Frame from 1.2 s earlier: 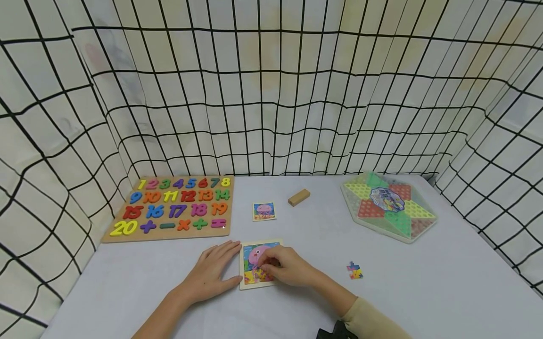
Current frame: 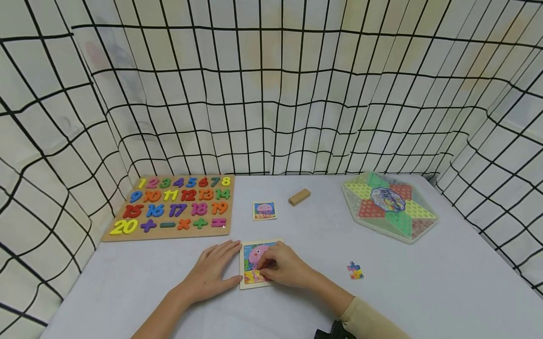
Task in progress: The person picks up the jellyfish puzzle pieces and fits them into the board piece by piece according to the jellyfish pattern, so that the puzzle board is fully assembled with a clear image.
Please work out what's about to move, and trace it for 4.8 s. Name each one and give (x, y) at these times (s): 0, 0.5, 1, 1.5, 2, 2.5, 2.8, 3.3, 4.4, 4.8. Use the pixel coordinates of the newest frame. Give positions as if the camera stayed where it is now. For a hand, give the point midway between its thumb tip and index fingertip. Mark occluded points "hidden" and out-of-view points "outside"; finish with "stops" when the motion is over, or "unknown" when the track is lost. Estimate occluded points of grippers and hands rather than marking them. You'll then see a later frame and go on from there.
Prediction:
right hand: (249, 271) (249, 270) (252, 272) (269, 267) (291, 262) (309, 261) (320, 262) (335, 264) (342, 266) (339, 260)

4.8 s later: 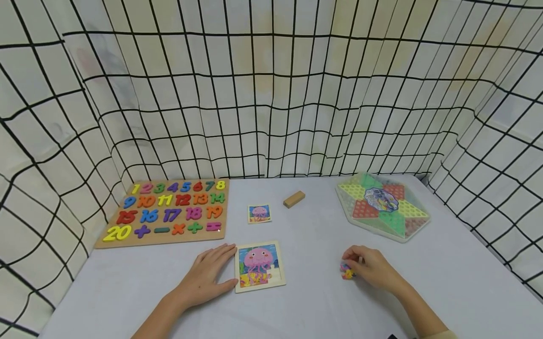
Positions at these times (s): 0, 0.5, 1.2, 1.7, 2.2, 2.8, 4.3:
blue, purple and yellow jigsaw corner piece: (347, 270) (327, 265) (300, 266) (286, 269) (278, 271) (274, 273) (273, 275)
right hand: (334, 261) (315, 255) (288, 256) (274, 258) (266, 261) (262, 263) (262, 266)

